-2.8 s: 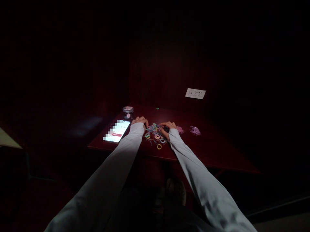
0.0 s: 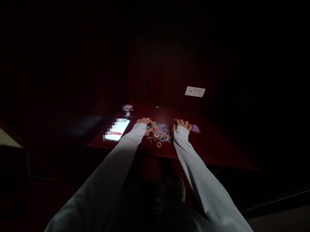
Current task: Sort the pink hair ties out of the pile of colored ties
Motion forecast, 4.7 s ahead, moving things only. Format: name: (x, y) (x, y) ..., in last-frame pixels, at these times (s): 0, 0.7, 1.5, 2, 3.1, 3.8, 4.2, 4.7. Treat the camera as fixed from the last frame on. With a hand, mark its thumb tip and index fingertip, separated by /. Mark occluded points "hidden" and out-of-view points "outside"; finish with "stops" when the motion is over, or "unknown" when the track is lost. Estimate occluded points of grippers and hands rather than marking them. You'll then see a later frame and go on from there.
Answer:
thin pink hair tie: hidden hidden (160, 126) (174, 126) hidden hidden hidden hidden
left hand: (151, 128)/(152, 127) (151, 127)/(153, 126) (153, 127)/(154, 126) (152, 129)/(154, 126) (152, 123)/(153, 121) (154, 124)/(156, 123) (157, 129)/(158, 127) (157, 129)/(157, 129)
right hand: (174, 124)/(171, 122) (166, 124)/(164, 123) (159, 125)/(159, 126) (174, 122)/(174, 125) (168, 125)/(167, 137) (160, 133)/(162, 135) (159, 130)/(160, 133) (160, 130)/(160, 131)

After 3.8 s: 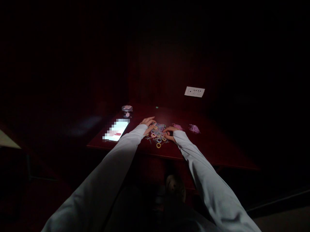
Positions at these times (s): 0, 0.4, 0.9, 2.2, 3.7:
right hand: (161, 134)/(162, 135) (159, 131)/(161, 133) (160, 130)/(160, 131) (161, 128)/(160, 129) (186, 124)/(186, 127)

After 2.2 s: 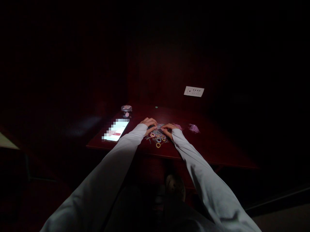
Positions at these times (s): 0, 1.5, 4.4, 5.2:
right hand: (160, 128)/(160, 129) (185, 124)/(186, 127) unknown

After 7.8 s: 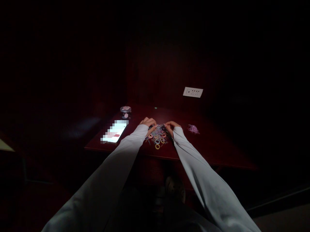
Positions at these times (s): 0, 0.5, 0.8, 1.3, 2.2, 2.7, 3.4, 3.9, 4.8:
thin pale purple hair tie: (164, 124) (195, 126) hidden hidden hidden hidden hidden hidden hidden
left hand: (156, 125)/(156, 128) (154, 124)/(154, 127) (153, 123)/(153, 126) (152, 125)/(153, 125) (154, 130)/(155, 127) (153, 132)/(154, 127) (154, 131)/(156, 125) (156, 129)/(157, 122) (153, 122)/(153, 123)
right hand: (164, 124)/(165, 126) (196, 123)/(196, 128) (205, 121)/(199, 125) (165, 125)/(162, 125) (160, 132)/(158, 127) (158, 130)/(157, 129) (159, 127)/(158, 127) (159, 125)/(159, 125) (157, 129)/(156, 125)

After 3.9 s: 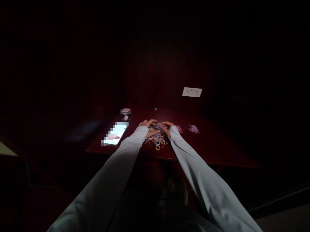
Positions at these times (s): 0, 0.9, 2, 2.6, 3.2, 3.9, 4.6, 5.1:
left hand: (156, 130)/(157, 122) (153, 123)/(153, 124) (154, 123)/(154, 124) (153, 122)/(154, 124) (155, 123)/(154, 125) (155, 123)/(153, 125) (153, 126)/(153, 126) (154, 128)/(154, 128)
right hand: (159, 126)/(159, 126) (157, 130)/(156, 126) (157, 129)/(156, 129) (156, 127)/(156, 128) (154, 129)/(156, 130) (156, 127)/(157, 129) stops

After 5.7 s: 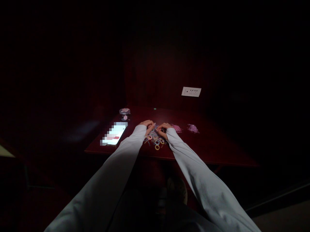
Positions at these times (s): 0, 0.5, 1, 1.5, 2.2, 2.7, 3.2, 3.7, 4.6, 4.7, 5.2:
left hand: (154, 124)/(152, 128) (155, 125)/(155, 123) (155, 126)/(153, 128) stops

